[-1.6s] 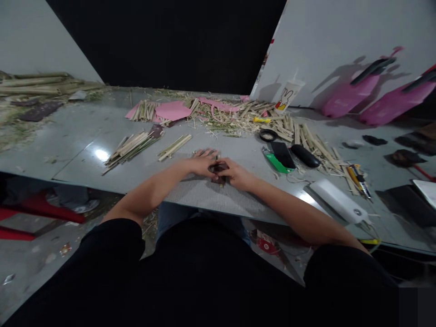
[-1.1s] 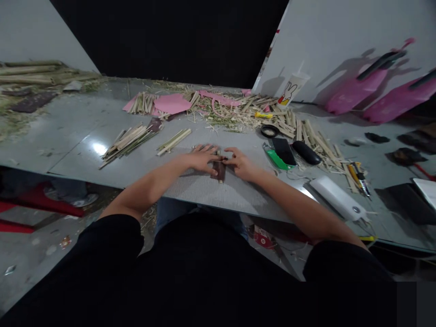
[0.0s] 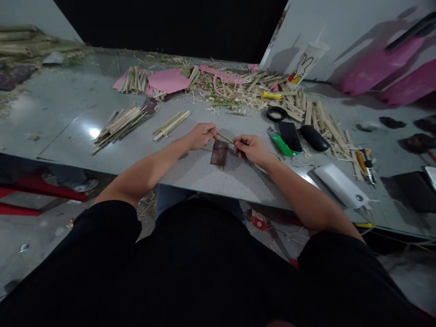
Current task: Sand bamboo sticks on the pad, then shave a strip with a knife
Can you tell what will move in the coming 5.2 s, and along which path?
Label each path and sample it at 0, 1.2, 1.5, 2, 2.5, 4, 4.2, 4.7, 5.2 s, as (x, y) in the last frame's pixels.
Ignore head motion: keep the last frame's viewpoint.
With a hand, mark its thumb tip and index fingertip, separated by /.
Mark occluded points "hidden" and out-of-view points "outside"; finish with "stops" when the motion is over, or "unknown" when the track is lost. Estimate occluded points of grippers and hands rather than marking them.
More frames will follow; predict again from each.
thin bamboo stick: (225, 139) (225, 148) (224, 149) (226, 148) (224, 152) (224, 148) (222, 151) (227, 145) (222, 150)
left hand: (218, 129)/(214, 138) (217, 161)/(224, 147) stops
right hand: (228, 140)/(232, 145) (232, 147)/(230, 150) (232, 146)/(231, 148) (231, 146)/(230, 149) (230, 150)/(228, 152) stops

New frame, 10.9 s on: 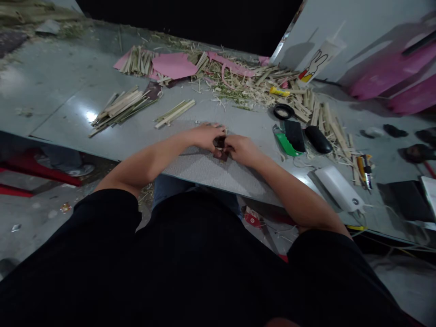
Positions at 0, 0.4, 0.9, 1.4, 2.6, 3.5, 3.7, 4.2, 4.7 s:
right hand: (227, 149)/(226, 151) (230, 146)/(229, 148) (237, 145)/(234, 146) (233, 145)/(230, 147) (229, 148)/(226, 149) (230, 147)/(228, 148) (232, 148)/(231, 150) (233, 150)/(232, 151) (236, 147)/(229, 146)

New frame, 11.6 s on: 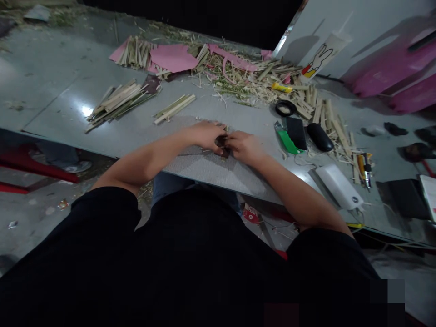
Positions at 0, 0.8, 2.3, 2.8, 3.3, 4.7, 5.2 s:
thin bamboo stick: (223, 146) (229, 140) (233, 140) (224, 139) (230, 140) (225, 144) (221, 146)
right hand: (231, 144)/(225, 147) (237, 139)/(232, 141) unknown

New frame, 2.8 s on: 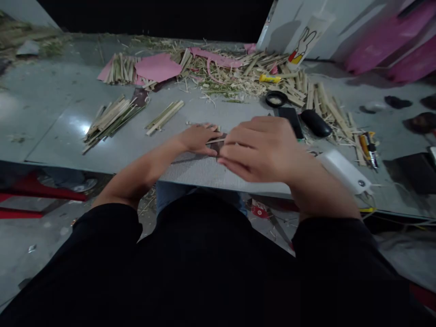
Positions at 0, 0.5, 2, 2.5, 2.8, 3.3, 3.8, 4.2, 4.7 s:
right hand: (220, 153)/(217, 156) (235, 139)/(230, 142) (228, 144)/(223, 146) (225, 146)/(220, 148) (228, 143)/(222, 146) (225, 145)/(219, 148) (228, 140)/(221, 143) stops

